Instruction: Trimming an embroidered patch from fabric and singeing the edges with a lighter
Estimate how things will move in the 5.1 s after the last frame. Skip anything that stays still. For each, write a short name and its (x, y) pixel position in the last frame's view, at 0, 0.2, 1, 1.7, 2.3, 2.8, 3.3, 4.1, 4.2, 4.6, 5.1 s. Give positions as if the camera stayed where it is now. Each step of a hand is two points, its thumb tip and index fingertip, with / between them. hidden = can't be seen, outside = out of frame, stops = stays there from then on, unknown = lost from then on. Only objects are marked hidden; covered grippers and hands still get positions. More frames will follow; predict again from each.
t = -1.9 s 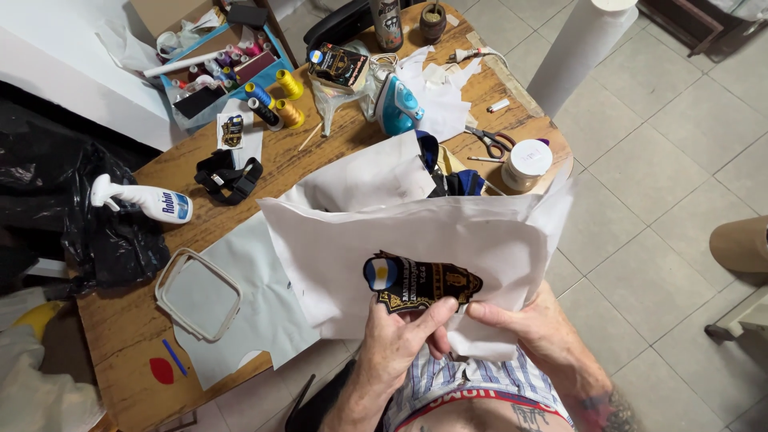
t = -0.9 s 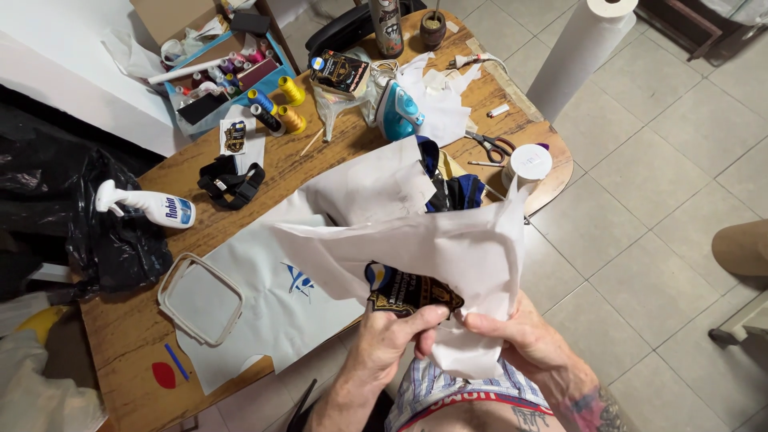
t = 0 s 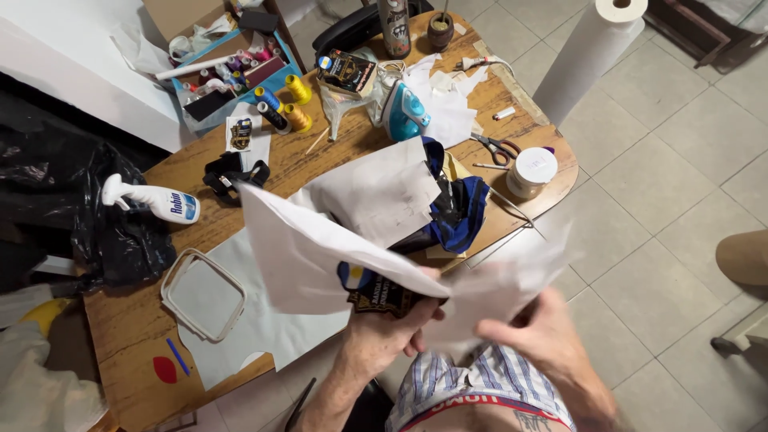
black and gold embroidered patch: (384, 293) (372, 281) (413, 259) (416, 278) (410, 280) (416, 285) (424, 302) (395, 292) (389, 295) (387, 304) (389, 304)
white backing fabric sheet: (390, 264) (342, 231) (416, 215) (424, 239) (411, 219) (416, 235) (441, 248) (379, 208) (359, 220) (357, 226) (358, 229)
left hand: (437, 303)/(437, 323) (410, 296)/(404, 288) (433, 294)/(421, 305) (434, 309)/(441, 328) (447, 318)/(418, 319) (447, 331)/(442, 327) (453, 341)/(425, 333) (433, 320)/(421, 320) (431, 322)/(422, 324) (433, 325)/(434, 326) (435, 327)/(427, 326)
right hand: (485, 316)/(489, 279) (549, 295)/(614, 251) (441, 303)/(440, 274) (467, 340)/(458, 299) (456, 316)/(462, 287) (459, 334)/(459, 298) (473, 362)/(454, 310) (509, 313)/(501, 287) (487, 310)/(484, 280) (465, 334)/(465, 303) (468, 336)/(464, 307)

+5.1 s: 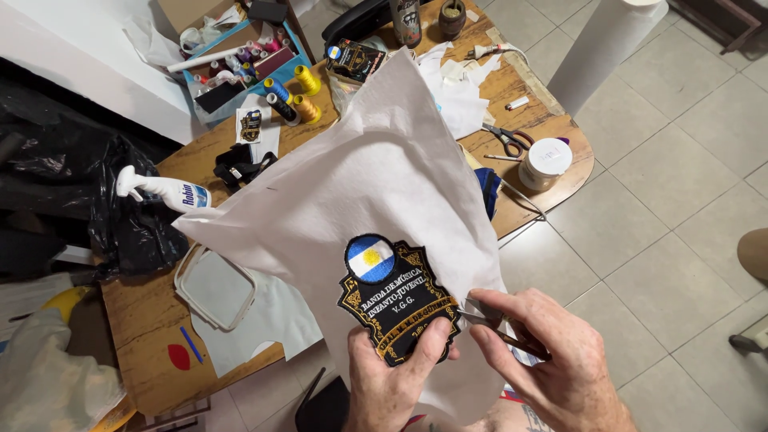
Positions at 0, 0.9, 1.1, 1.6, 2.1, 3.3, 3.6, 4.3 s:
small metal thread snips: (502, 331) (506, 330) (508, 330) (509, 331) (512, 332) (509, 334) (526, 331) (485, 320)
left hand: (445, 322)/(436, 320) (444, 327)/(406, 323) (445, 326)/(414, 328) (445, 328)/(412, 328) (451, 332)/(413, 328) (452, 326)/(439, 319) (452, 321)/(443, 317) (453, 317)/(448, 317)
right hand: (478, 331)/(474, 302) (479, 329)/(476, 301) (480, 329)/(477, 301) (483, 335)/(479, 305) (480, 340)/(491, 307) (476, 337)/(485, 321) (487, 331)/(482, 321) (501, 315)/(465, 322)

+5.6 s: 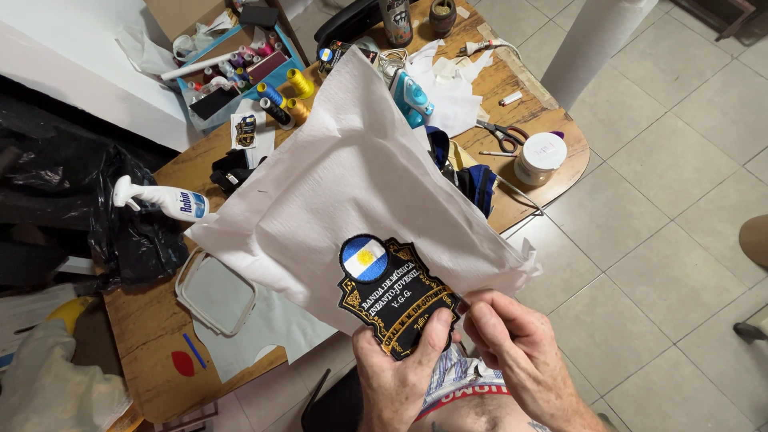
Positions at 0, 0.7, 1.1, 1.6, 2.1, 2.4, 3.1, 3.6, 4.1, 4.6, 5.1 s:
black and gold embroidered patch: (396, 295) (395, 294) (398, 299) (406, 316) (406, 324) (410, 326) (416, 328) stops
white backing fabric sheet: (360, 210) (358, 207) (362, 211) (339, 244) (333, 254) (334, 251) (351, 247) (355, 245) (361, 245) (363, 244) (360, 238)
small metal thread snips: (469, 312) (474, 311) (470, 313) (482, 326) (477, 321) (479, 320) (482, 318) hidden hidden hidden hidden
left hand: (442, 312)/(409, 282) (444, 306)/(424, 257) (415, 336)/(388, 284) (447, 299)/(433, 291) (444, 304)/(427, 282) (448, 308)/(429, 276) (460, 309)/(442, 291) (461, 308)/(450, 298) (461, 309)/(450, 302) (460, 309)/(452, 296) (457, 305)/(446, 285)
right hand: (475, 308)/(452, 320) (479, 308)/(457, 322) (482, 306)/(466, 324) (493, 315)/(480, 335) (489, 317)/(478, 343) (489, 317)/(498, 350) (492, 316)/(511, 351) (494, 318)/(513, 351) (496, 322)/(509, 353) (493, 324)/(507, 354) (495, 321)/(494, 346)

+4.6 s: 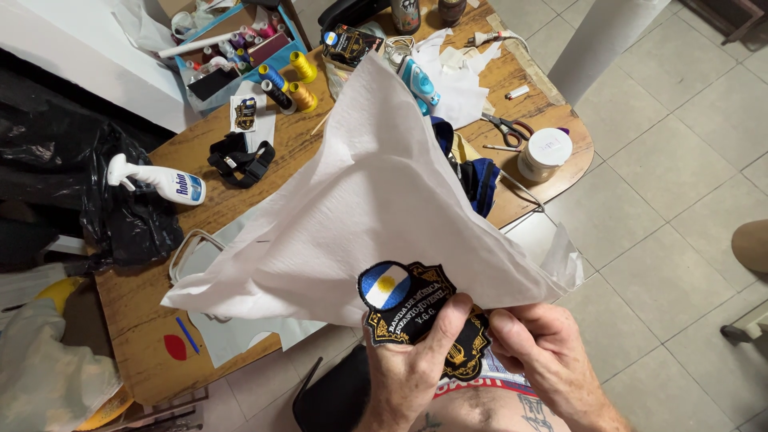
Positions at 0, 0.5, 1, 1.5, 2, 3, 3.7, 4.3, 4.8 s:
black and gold embroidered patch: (422, 313) (423, 310) (423, 310) (426, 309) (426, 310) (424, 319) (425, 319) (417, 313) (434, 301)
white backing fabric sheet: (370, 228) (367, 222) (366, 222) (373, 221) (405, 215) (406, 226) (404, 227) (385, 224) (437, 226)
left hand: (468, 297)/(459, 284) (465, 294)/(454, 273) (465, 295)/(456, 278) (469, 293)/(458, 273) (470, 308)/(461, 302) (466, 311)/(443, 299) (471, 319)/(461, 312) (463, 302)/(455, 288) (470, 308)/(449, 296)
right hand: (496, 315)/(509, 345) (498, 312)/(495, 337) (498, 311)/(497, 336) (498, 310)/(501, 334) (504, 315)/(522, 349) (505, 322)/(523, 359) (502, 320)/(510, 350) (510, 361)/(550, 341) (489, 312)/(503, 253)

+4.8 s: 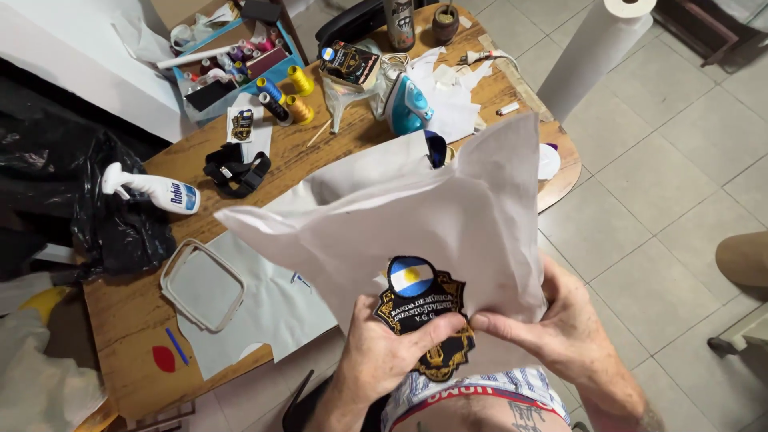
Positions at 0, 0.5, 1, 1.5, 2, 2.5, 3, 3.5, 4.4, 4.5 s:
black and gold embroidered patch: (424, 314) (430, 333) (435, 341) (443, 350) (446, 356) (434, 363) (433, 362) (425, 382) (412, 355) (409, 366)
white backing fabric sheet: (426, 240) (447, 265) (460, 271) (473, 281) (482, 287) (468, 283) (471, 290) (477, 321) (465, 291) (471, 301)
left hand: (459, 321)/(439, 309) (467, 346)/(463, 324) (469, 356)/(462, 326) (473, 369)/(476, 335) (473, 386)/(484, 353) (471, 360)/(474, 346) (464, 355)/(461, 347) (463, 373)/(462, 322) (455, 351)/(449, 339) (458, 354)/(462, 329)
right hand: (477, 325)/(490, 267) (482, 351)/(496, 278) (481, 357)/(493, 296) (486, 357)/(482, 295) (499, 382)/(482, 277) (481, 373)/(475, 297) (497, 364)/(506, 288) (481, 383)/(502, 329) (462, 341)/(484, 296) (462, 346)/(479, 301)

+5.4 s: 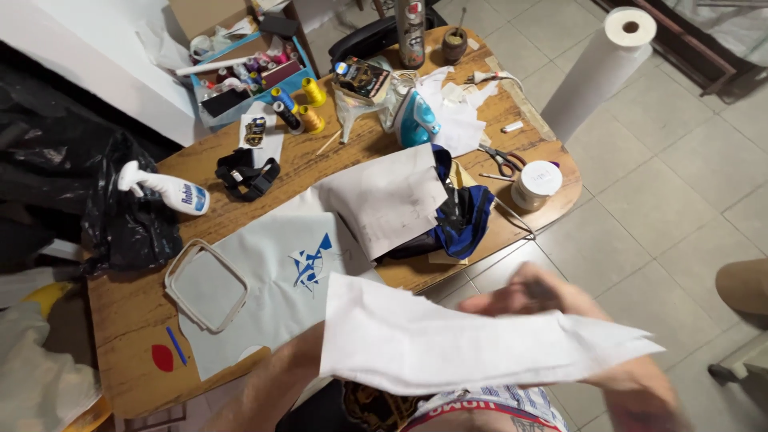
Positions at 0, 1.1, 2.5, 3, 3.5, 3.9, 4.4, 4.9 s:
black and gold embroidered patch: (378, 406) (376, 386) hidden hidden (221, 405) (108, 329) (214, 281) (391, 317)
white backing fabric sheet: (468, 342) (431, 214) (244, 114) (123, 251) (105, 285) (126, 288) stops
small metal thread snips: hidden hidden hidden hidden hidden (168, 252) (246, 220) (457, 296)
left hand: (410, 360)/(428, 315) (387, 366)/(375, 344) unknown
right hand: (512, 338)/(515, 305) (473, 221)/(480, 201) (278, 117)/(283, 115) (137, 224)/(147, 206) (126, 266)/(140, 260) (153, 264)/(160, 266) (220, 232)/(225, 238) (419, 285)/(421, 280)

